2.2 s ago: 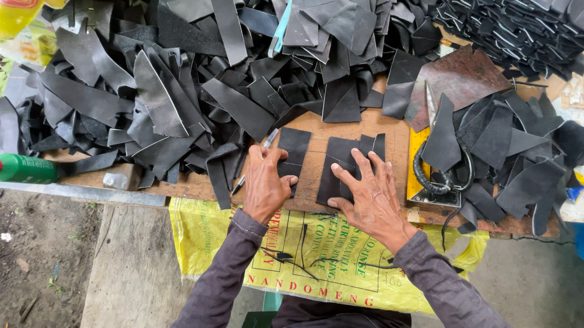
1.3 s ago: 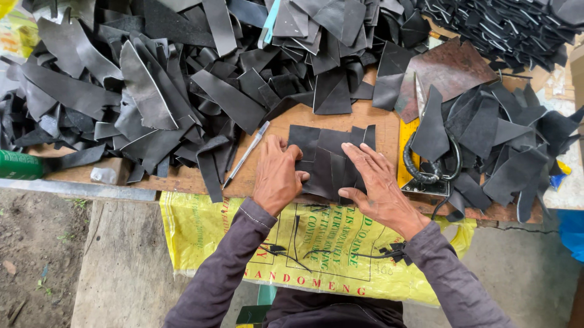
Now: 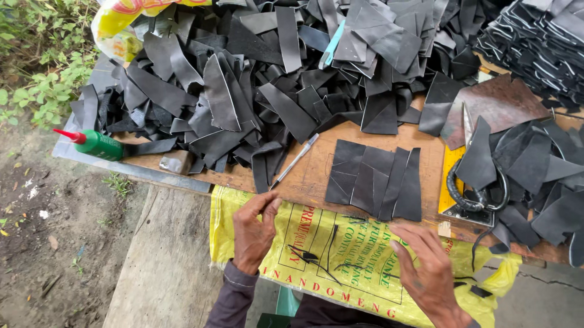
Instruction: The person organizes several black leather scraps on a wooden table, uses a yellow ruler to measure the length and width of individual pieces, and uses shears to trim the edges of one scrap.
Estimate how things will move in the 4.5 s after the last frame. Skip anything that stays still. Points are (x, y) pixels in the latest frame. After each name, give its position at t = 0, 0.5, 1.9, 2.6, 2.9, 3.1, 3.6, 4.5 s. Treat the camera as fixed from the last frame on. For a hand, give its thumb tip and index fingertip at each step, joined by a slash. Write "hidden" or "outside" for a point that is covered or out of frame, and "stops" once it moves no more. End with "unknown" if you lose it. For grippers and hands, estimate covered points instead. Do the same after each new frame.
curved black leather scrap: (220, 95) (220, 95) (215, 91) (319, 178) stops
left hand: (278, 200)/(277, 190) (283, 173)/(275, 177) (208, 110)/(194, 109) (307, 186)/(305, 183) (307, 184)/(304, 180) (307, 183)/(304, 179) (308, 181)/(306, 177) (300, 187)/(296, 184)
right hand: (394, 244)/(394, 229) (349, 238)/(346, 225) (374, 242)/(373, 230) (348, 175)/(344, 161) (342, 169)/(331, 149) (343, 170)/(329, 149) (344, 170)/(326, 147) (340, 174)/(324, 153)

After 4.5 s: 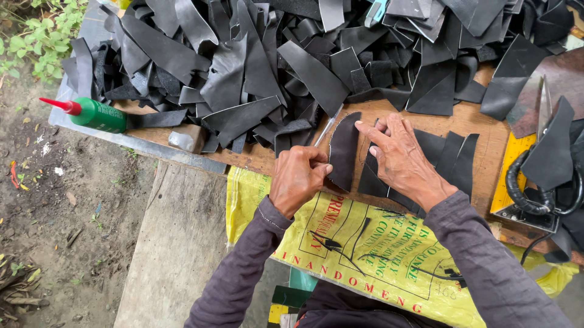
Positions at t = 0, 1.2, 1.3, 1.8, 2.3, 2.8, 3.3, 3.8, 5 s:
left hand: (329, 165)/(325, 161) (329, 167)/(329, 154) (328, 167)/(330, 152) (330, 166)/(330, 151) (330, 166)/(333, 146) (317, 140)/(306, 148) (307, 135)/(300, 137) (245, 41)/(236, 44) (255, 35)/(238, 25)
right hand: (377, 150)/(360, 125) (377, 149)/(362, 125) (376, 147)/(363, 125) (377, 147)/(360, 125) (375, 146)/(359, 121) (347, 164)/(356, 117) stops

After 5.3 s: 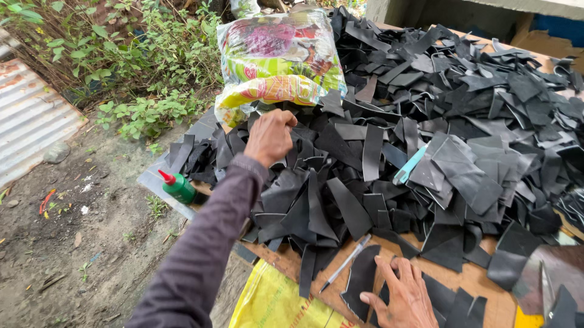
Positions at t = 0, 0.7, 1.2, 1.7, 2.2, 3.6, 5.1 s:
L-shaped black leather scrap: hidden hidden hidden (288, 97) (289, 114) outside (363, 299)
colorful printed plastic bag: (279, 62) (276, 51) (275, 58) (294, 155) stops
left hand: (287, 127)/(291, 126) (277, 87)/(289, 73) (292, 122)/(288, 88) (287, 78)/(285, 53) (286, 79)/(282, 59) outside/(330, 316) (343, 296)/(347, 286)
right hand: (365, 296)/(379, 256) (398, 283)/(386, 265) (394, 281)/(383, 260) (388, 281)/(379, 262) (363, 300)/(376, 260) outside (392, 320)/(391, 296)

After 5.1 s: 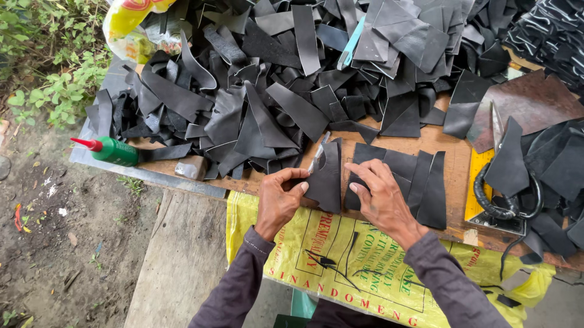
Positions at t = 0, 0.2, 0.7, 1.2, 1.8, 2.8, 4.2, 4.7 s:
L-shaped black leather scrap: (326, 179) (325, 177) (326, 176) (327, 176) (328, 177) (333, 188) (327, 193) (326, 184)
left hand: (307, 184)/(309, 174) (307, 181)/(307, 169) (312, 181)/(308, 165) (313, 184)/(310, 165) (314, 182)/(313, 163) (309, 182)/(312, 164) (304, 174)/(309, 157) (306, 170)/(308, 158)
right hand: (354, 185)/(347, 166) (353, 182)/(342, 160) (351, 183)/(341, 160) (341, 189)/(340, 161) (339, 190)/(338, 147) (341, 189)/(333, 144) (343, 182)/(331, 147) (341, 177)/(332, 145)

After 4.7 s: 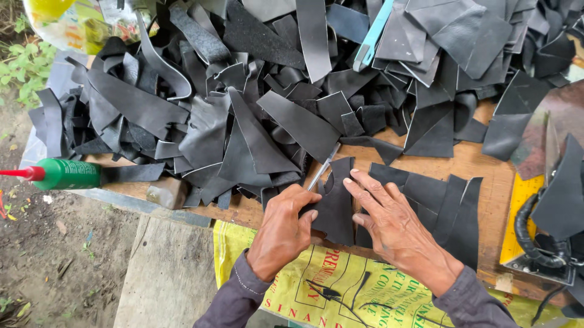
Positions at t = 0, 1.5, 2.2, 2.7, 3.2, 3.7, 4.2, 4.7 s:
L-shaped black leather scrap: (336, 204) (340, 200) (341, 198) (291, 181) (238, 162) stops
notched black leather strip: hidden hidden hidden hidden hidden hidden (94, 90) (5, 69)
left hand: (313, 212)/(316, 196) (330, 232)/(335, 194) (334, 237)/(339, 194) (308, 231)/(306, 195) (178, 176)/(155, 160) (48, 92)/(47, 85) (81, 84)/(62, 87) (5, 84)/outside
right hand: (358, 219)/(347, 180) (350, 244)/(351, 186) (354, 246)/(350, 186) (385, 239)/(382, 214) (383, 209)/(385, 192) (391, 198)/(389, 181) unknown

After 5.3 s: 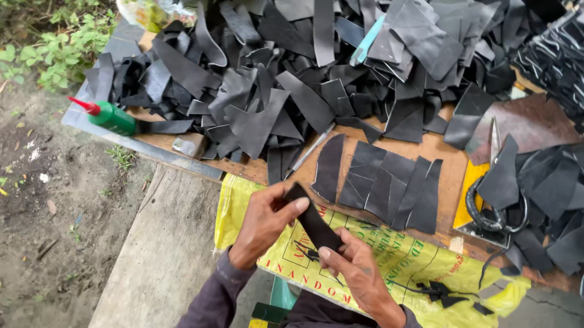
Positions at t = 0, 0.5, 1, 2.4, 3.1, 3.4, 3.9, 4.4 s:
notched black leather strip: (313, 220) (361, 209) (371, 204) (400, 243) (395, 250) (396, 249) (399, 249) (484, 194)
black-handled shears: (495, 189) (495, 189) (495, 189) (495, 189) (522, 176) (522, 176) (542, 167) (556, 164)
flat yellow box: (469, 193) (469, 193) (469, 193) (469, 193) (496, 174) (498, 166) (518, 165) (520, 176)
tapered black leather scrap: (501, 177) (501, 177) (501, 177) (501, 177) (529, 166) (531, 161) (554, 150) (562, 149)
reddish-brown sheet: (519, 124) (519, 124) (519, 124) (519, 124) (519, 124) (548, 115) (554, 114) (567, 111)
left hand: (306, 202)/(305, 198) (346, 238)/(348, 234) (360, 235)/(363, 244) (361, 243)/(356, 239) (387, 246)/(394, 236) (389, 246)/(396, 235) (394, 244)/(400, 229) (472, 196)/(494, 168)
right hand: (321, 251)/(320, 241) (378, 187)/(377, 187) (376, 182)/(377, 174) (426, 222)/(418, 225) (479, 212)/(482, 191) (474, 207)/(481, 182) (495, 194)/(501, 171) (519, 215)/(523, 203)

